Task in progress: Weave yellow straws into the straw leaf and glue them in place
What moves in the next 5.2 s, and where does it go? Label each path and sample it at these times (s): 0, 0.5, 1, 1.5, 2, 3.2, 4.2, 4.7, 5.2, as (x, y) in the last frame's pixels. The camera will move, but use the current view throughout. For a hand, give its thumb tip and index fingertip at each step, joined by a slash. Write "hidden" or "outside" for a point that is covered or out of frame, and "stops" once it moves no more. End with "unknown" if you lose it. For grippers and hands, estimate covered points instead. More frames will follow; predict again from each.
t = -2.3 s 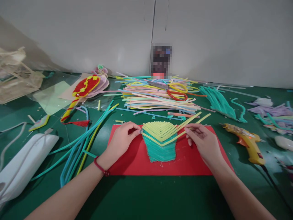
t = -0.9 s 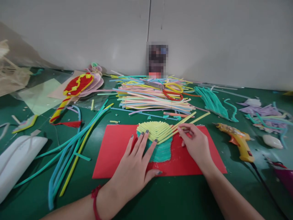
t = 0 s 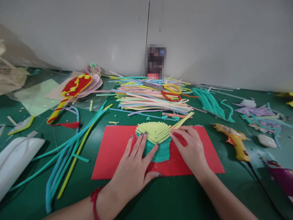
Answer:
yellow pipe-cleaner straw bent into a V: (168, 135) (168, 135) outside stops
left hand: (161, 172)/(158, 145) (161, 173)/(158, 145) (160, 172)/(158, 144) (160, 172)/(158, 144) (157, 168)/(158, 144) (159, 216)/(161, 182) (164, 205)/(167, 179) (165, 205)/(167, 177) (164, 203)/(167, 177)
right hand: (174, 134)/(171, 131) (169, 137)/(165, 128) (169, 137)/(167, 127) (173, 136)/(169, 127) (173, 135)/(169, 122) (175, 167)/(170, 150) (173, 166)/(171, 148) (180, 190)/(173, 168) (177, 190)/(169, 172)

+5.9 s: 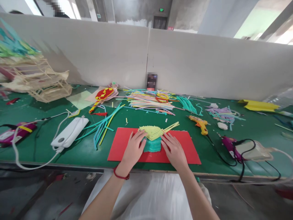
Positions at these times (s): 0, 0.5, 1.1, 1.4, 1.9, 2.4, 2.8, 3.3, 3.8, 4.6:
left hand: (145, 139)/(149, 134) (137, 137)/(139, 131) (138, 137)/(140, 131) (140, 138)/(141, 131) stops
right hand: (162, 143)/(160, 136) (158, 136)/(154, 133) (150, 138)/(149, 135) (151, 138)/(149, 134) (150, 138)/(148, 134) (150, 138)/(148, 133) (148, 140)/(146, 132) (146, 142)/(143, 135) stops

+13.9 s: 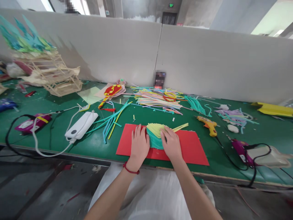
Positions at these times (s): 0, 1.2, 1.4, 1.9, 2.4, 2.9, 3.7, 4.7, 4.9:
left hand: (146, 135)/(145, 128) (155, 139)/(153, 128) (155, 139)/(153, 128) (157, 140)/(155, 129) (156, 141)/(158, 132) (156, 143)/(159, 137) (154, 142)/(158, 137) stops
right hand: (162, 134)/(160, 129) (162, 134)/(159, 131) (162, 134)/(159, 131) (168, 134)/(162, 127) (172, 133)/(167, 125) (174, 136)/(168, 130) (170, 140)/(162, 136) stops

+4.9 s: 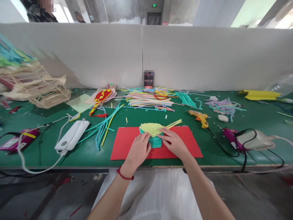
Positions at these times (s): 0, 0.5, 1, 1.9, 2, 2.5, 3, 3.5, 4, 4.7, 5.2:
left hand: (148, 142)/(152, 136) (148, 142)/(152, 136) (154, 146)/(155, 135) (153, 147)/(156, 136) (153, 147)/(156, 136) (151, 148)/(156, 136) stops
right hand: (164, 138)/(157, 136) (165, 137)/(157, 134) (165, 137)/(158, 134) (167, 129)/(160, 127) (165, 124)/(158, 123) (159, 100)/(156, 99) (159, 92)/(159, 93) (152, 103)/(150, 104) stops

